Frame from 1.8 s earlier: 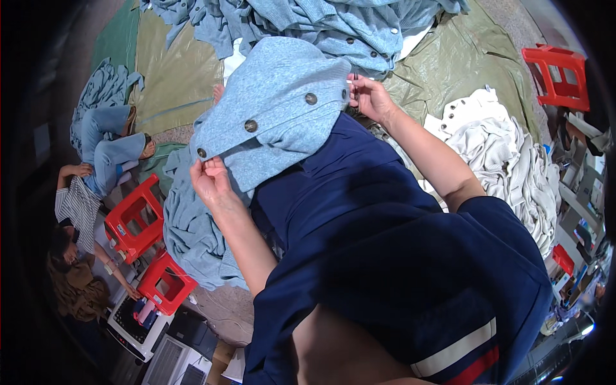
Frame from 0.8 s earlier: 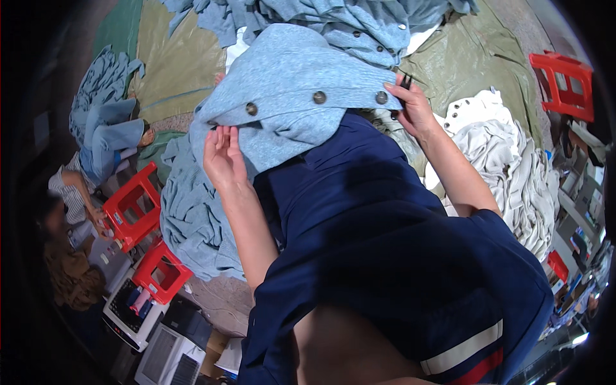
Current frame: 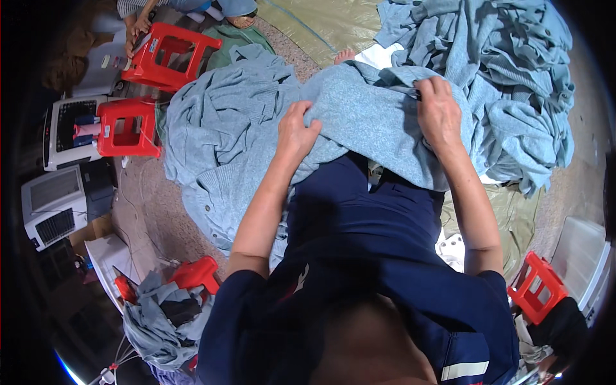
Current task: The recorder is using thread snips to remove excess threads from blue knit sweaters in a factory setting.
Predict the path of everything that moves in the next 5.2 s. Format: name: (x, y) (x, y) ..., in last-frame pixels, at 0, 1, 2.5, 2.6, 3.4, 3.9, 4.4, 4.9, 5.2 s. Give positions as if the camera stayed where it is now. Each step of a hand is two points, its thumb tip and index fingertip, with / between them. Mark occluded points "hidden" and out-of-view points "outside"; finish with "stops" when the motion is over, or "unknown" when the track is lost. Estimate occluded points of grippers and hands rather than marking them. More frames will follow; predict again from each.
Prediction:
black thread snips: (418, 92) (432, 121) (456, 96) (458, 96) (420, 125) (382, 153) (368, 162) (370, 144) (364, 149)
blue knit buttoned sweater: (371, 120) (354, 138) (331, 154) (329, 154) (210, 176) (344, 153) (350, 143) stops
left hand: (320, 121)/(308, 101) (320, 78)/(317, 76) (258, 131)/(256, 131) (256, 132)/(254, 131) (47, 209)/(48, 167) (335, 112)/(341, 111) (349, 143)/(345, 125) (341, 141)/(334, 127) (338, 134)/(329, 134)
right hand: (424, 97)/(421, 88) (430, 128)/(429, 114) (436, 102)/(431, 92) (437, 100)/(432, 90) unknown

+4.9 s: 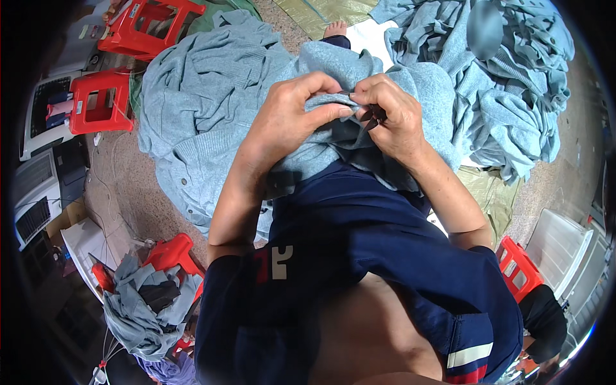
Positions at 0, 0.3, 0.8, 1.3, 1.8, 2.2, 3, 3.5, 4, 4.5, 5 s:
black thread snips: (373, 116) (367, 121) (416, 99) (422, 126) (423, 140) (359, 158) (359, 159) (351, 130) (349, 133) (420, 105) (407, 110)
blue knit buttoned sweater: (351, 116) (352, 116) (347, 117) (344, 118) (343, 119) (340, 106) (341, 104) (339, 97) (344, 97) (340, 115) (331, 116)
left hand: (343, 110)/(336, 95) (342, 103)/(331, 102) (287, 105)/(277, 99) (266, 145)/(256, 140) (282, 161)/(280, 154) (316, 104)/(323, 104) (333, 118)/(332, 113) (325, 126)/(315, 107) (321, 109)/(306, 115) (246, 137)/(231, 138) (260, 107)/(270, 100)
right hand: (361, 110)/(360, 97) (362, 108)/(361, 98) (405, 101)/(404, 87) (422, 116)/(411, 103) (421, 131)/(415, 117) (351, 131)/(344, 119) (351, 130)/(348, 124) (335, 122)/(331, 105) (349, 115)/(347, 101) (402, 115)/(397, 95) (409, 104)/(397, 92)

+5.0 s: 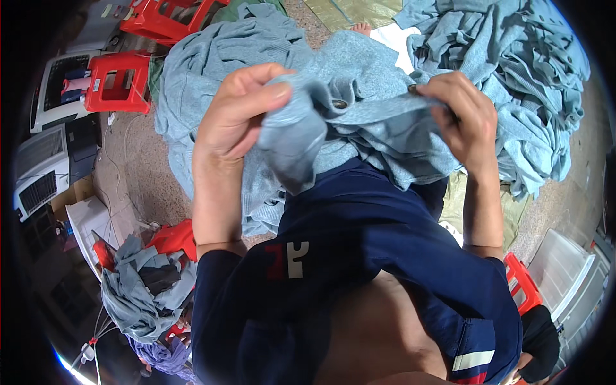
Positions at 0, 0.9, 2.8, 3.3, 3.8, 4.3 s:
black thread snips: (427, 114) (392, 125) (363, 131) (367, 122) (384, 152) (394, 152)
blue knit buttoned sweater: (356, 111) (359, 92) (353, 102) (351, 103) (357, 104) (356, 108)
left hand: (288, 94)/(297, 89) (351, 124)/(346, 111) (332, 107)/(329, 93) (341, 124)/(332, 119) (306, 81)/(309, 70) (263, 68)/(271, 63)
right hand: (430, 107)/(420, 94) (369, 117)/(378, 105) (344, 144)/(339, 103) (356, 126)/(351, 110) (376, 144)/(363, 129) (391, 160)/(388, 143)

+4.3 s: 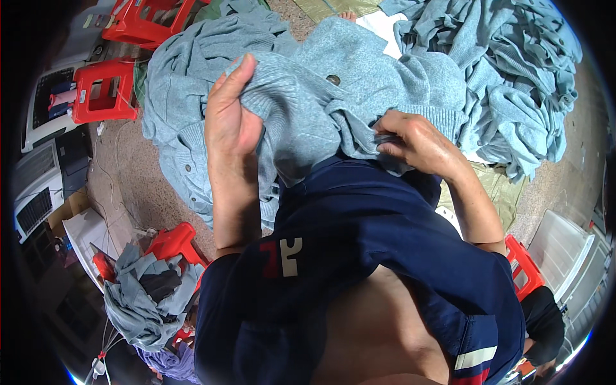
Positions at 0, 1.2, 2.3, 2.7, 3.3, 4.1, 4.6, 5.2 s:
black thread snips: (388, 140) (373, 134) (328, 122) hidden hidden (313, 101) (521, 75) (463, 141)
blue knit buttoned sweater: (346, 96) (352, 76) (391, 88) (451, 24) (550, 94) hidden hidden hidden
blue knit buttoned sweater: hidden hidden hidden hidden hidden (223, 163) (345, 106) (361, 117)
left hand: (248, 62)/(256, 56) (347, 99)/(339, 80) (308, 105)/(306, 99) (248, 75)/(245, 71) (313, 92)/(311, 85) (280, 113)/(274, 96) (272, 113)/(263, 95) (292, 111)/(297, 96)
right hand: (385, 148)/(381, 131) (359, 104)/(362, 100) (335, 117)/(327, 96) unknown

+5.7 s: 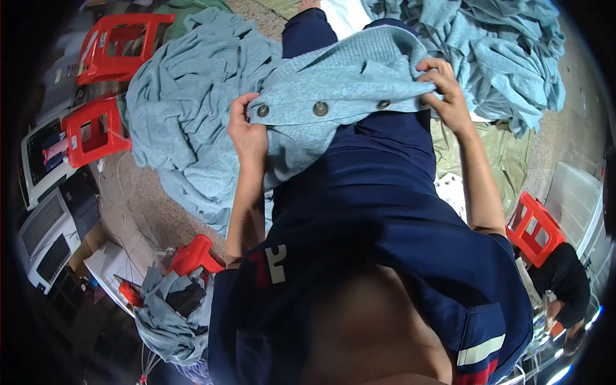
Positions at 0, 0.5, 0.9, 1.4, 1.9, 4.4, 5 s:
blue knit buttoned sweater: (327, 98) (327, 103) (332, 96) (333, 94) (332, 89) (365, 85) (339, 90)
left hand: (259, 111)/(255, 95) (268, 105)/(265, 88) (271, 95)/(271, 78) (258, 89)/(257, 77) (254, 84)/(252, 74) (224, 87)/(219, 54) (264, 115)/(254, 98)
right hand: (423, 95)/(420, 83) (433, 86)/(428, 85) (428, 89)/(423, 89) (415, 85)/(417, 95) (411, 79)/(419, 88) unknown

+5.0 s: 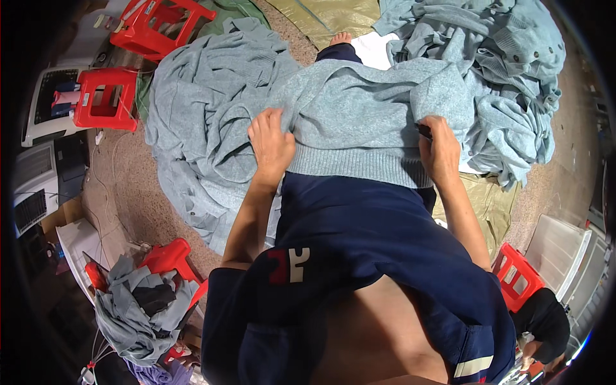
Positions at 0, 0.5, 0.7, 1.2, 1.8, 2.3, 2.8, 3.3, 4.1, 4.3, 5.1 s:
black thread snips: (424, 130) (398, 140) (389, 148) (427, 144) (403, 111) (414, 131) (381, 149) (398, 154) (388, 121) (387, 119) hidden
blue knit buttoned sweater: (361, 120) (353, 114) (353, 115) (353, 109) (363, 116) (360, 118) (359, 110) (379, 103) (374, 102) (373, 103) (380, 108)
left hand: (285, 129)/(281, 110) (270, 103)/(259, 95) (281, 113)/(269, 106) (232, 88)/(240, 86) (325, 119)/(319, 118) (270, 126)/(270, 120) (221, 92)/(220, 86) (379, 114)/(376, 115) (365, 118)/(356, 108) (364, 110)/(358, 103) (330, 116)/(322, 112)
right hand: (424, 138)/(425, 122) (385, 144)/(395, 128) (389, 156)/(391, 133) (402, 150)/(411, 127) (385, 119)/(386, 115) (397, 133)/(403, 118) (384, 147)/(381, 142) (391, 133)/(393, 125) (374, 119)/(380, 111) (377, 117)/(382, 109) (404, 140)/(402, 131)

